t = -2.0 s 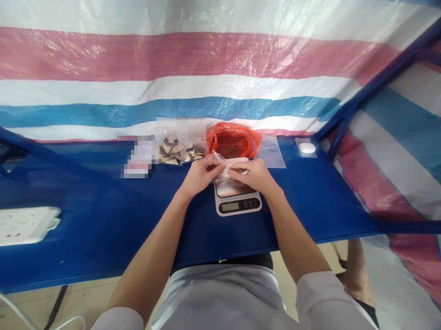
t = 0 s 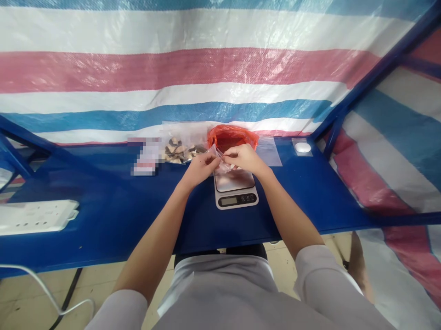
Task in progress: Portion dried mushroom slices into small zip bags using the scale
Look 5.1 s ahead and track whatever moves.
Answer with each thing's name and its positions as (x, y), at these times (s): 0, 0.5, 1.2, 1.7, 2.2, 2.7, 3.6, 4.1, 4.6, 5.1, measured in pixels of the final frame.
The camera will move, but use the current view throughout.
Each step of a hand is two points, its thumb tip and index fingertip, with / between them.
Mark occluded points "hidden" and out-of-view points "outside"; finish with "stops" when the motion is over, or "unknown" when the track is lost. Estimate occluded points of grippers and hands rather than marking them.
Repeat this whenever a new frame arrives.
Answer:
small clear zip bag: (221, 163) (222, 166) (221, 167) (220, 156) (219, 146) (219, 141) (225, 131) stops
portion of dried mushroom slices: hidden hidden (207, 176) (209, 170) (205, 164) (205, 155) (208, 136) (208, 133) (210, 126) (216, 129)
left hand: (223, 160)/(219, 166) (221, 162)/(217, 167) (216, 164)/(211, 165) (217, 165)/(220, 148) (212, 157)/(212, 151) (215, 148)/(214, 146) (215, 130)/(211, 132) (217, 126)/(212, 128) (221, 113)/(218, 118) (230, 115)/(227, 121)
right hand: (225, 159)/(226, 165) (227, 162)/(227, 166) (232, 159)/(232, 162) (226, 147)/(226, 151) (236, 136)/(233, 137) (230, 131)/(230, 135) (238, 123)/(238, 124) (238, 126)/(237, 132) (234, 133)/(232, 136) (235, 138)/(233, 143)

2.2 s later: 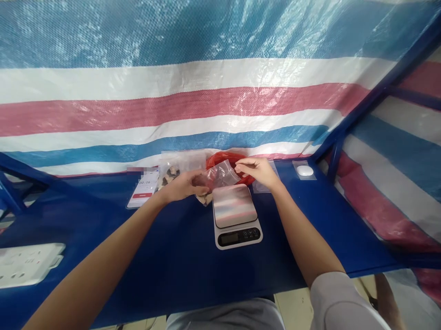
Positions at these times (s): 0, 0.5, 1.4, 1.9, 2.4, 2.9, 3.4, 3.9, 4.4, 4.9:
small clear zip bag: (219, 177) (219, 171) (225, 160) (224, 160) (222, 158) (224, 159) (222, 168) (223, 164) (220, 159) (220, 158)
portion of dried mushroom slices: (205, 197) (204, 188) (206, 168) (206, 164) (209, 157) (214, 159) (214, 171) (212, 165) (224, 168) (225, 167)
left hand: (212, 190)/(212, 181) (215, 180)/(214, 176) (214, 162)/(211, 162) (216, 157)/(212, 158) (221, 144)/(217, 148) (230, 145)/(226, 150) (217, 162)/(210, 167) (214, 158)/(210, 161) (216, 144)/(212, 150) (211, 150)/(206, 156)
right hand: (236, 167)/(234, 166) (230, 160)/(230, 163) (238, 152)/(238, 152) (238, 155)/(237, 160) (234, 160)/(233, 164) (236, 164)/(234, 170) (235, 166)/(234, 171) (237, 165)/(237, 170) (231, 167)/(230, 170) (233, 164)/(231, 167)

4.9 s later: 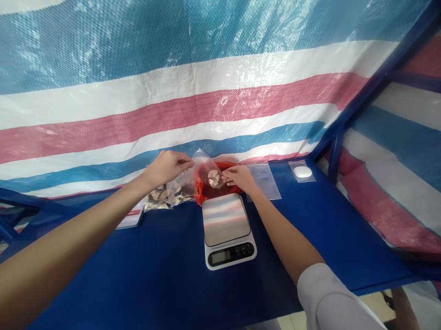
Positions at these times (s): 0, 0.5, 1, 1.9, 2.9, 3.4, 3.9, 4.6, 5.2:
small clear zip bag: (207, 170) (208, 172) (210, 170) (209, 169) (210, 170) (211, 171) (209, 176) (222, 187) (244, 193)
portion of dried mushroom slices: (214, 178) (217, 179) (216, 180) (218, 179) (222, 184) stops
left hand: (195, 164)/(191, 169) (196, 160)/(195, 164) (198, 158)/(196, 164) (198, 155)/(196, 160) (199, 158)/(196, 166) (197, 160)/(195, 166) (194, 167)/(194, 174) (219, 184)/(215, 196) (238, 192)/(240, 195)
right hand: (223, 172)/(222, 176) (223, 171)/(222, 175) (223, 171)/(222, 175) (224, 169)/(222, 173) (221, 174)/(223, 176) (223, 171)/(226, 174) (221, 178)/(222, 176) (233, 180)/(230, 174) (255, 183)/(256, 176)

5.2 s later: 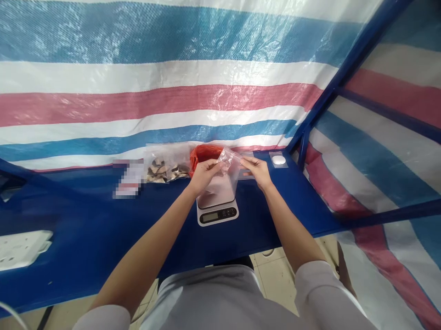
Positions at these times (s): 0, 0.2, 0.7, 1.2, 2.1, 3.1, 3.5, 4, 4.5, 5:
small clear zip bag: (230, 167) (238, 173) (249, 164) (247, 164) (244, 164) (246, 167) stops
left hand: (226, 163)/(227, 168) (234, 164)/(234, 169) (249, 177)/(250, 175) (250, 183)/(247, 181) (251, 183)/(247, 180) (193, 185)/(194, 178) (191, 197)/(191, 186) stops
right hand: (239, 160)/(241, 157) (246, 158)/(247, 158) (255, 151)/(256, 150) (249, 152)/(247, 151) (243, 165)/(238, 161) (235, 185)/(232, 180) (234, 186)/(231, 179) (234, 186)/(231, 178) (235, 186)/(231, 178) (239, 182)/(234, 177)

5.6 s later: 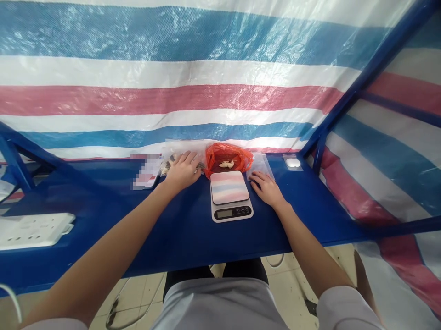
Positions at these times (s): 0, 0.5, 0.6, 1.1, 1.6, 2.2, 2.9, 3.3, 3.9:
small clear zip bag: (194, 158) (195, 156) (195, 156) (190, 154) (202, 166) (219, 179) (222, 179) (223, 176) (218, 182)
left hand: (199, 168)/(202, 158) (201, 167)/(206, 164) (201, 167)/(206, 164) (192, 157)/(196, 154) (205, 170)/(202, 165) (209, 179)/(207, 173) (219, 172)/(221, 169) (219, 171)/(220, 174) (219, 168)/(217, 177)
right hand: (252, 182)/(248, 178) (252, 182)/(248, 177) (252, 182)/(248, 177) (254, 180)/(248, 175) (236, 177)/(228, 171) (231, 170)/(230, 167) (222, 168)/(223, 165) (225, 168)/(223, 166) (220, 179)/(217, 174)

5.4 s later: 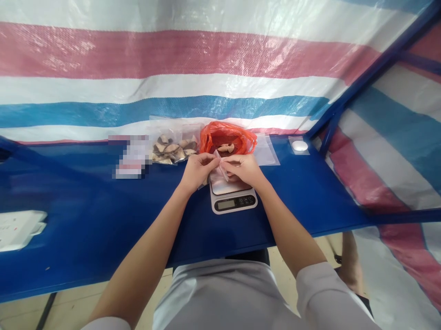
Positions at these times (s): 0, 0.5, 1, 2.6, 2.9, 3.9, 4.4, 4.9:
small clear zip bag: (217, 169) (220, 168) (220, 165) (214, 153) (214, 147) (218, 134) (218, 128) (214, 130)
left hand: (222, 160)/(219, 165) (217, 161)/(214, 165) (220, 157)/(217, 162) (209, 164)/(209, 151) (209, 155)/(207, 147) (211, 140)/(206, 138) (209, 123)/(205, 124) (205, 118)/(204, 119)
right hand: (221, 165)/(219, 165) (227, 159)/(228, 160) (224, 160)/(222, 160) (224, 139)/(221, 142) (229, 133)/(226, 131) (234, 126)/(232, 130) (235, 124)/(235, 123) (229, 133)/(226, 134)

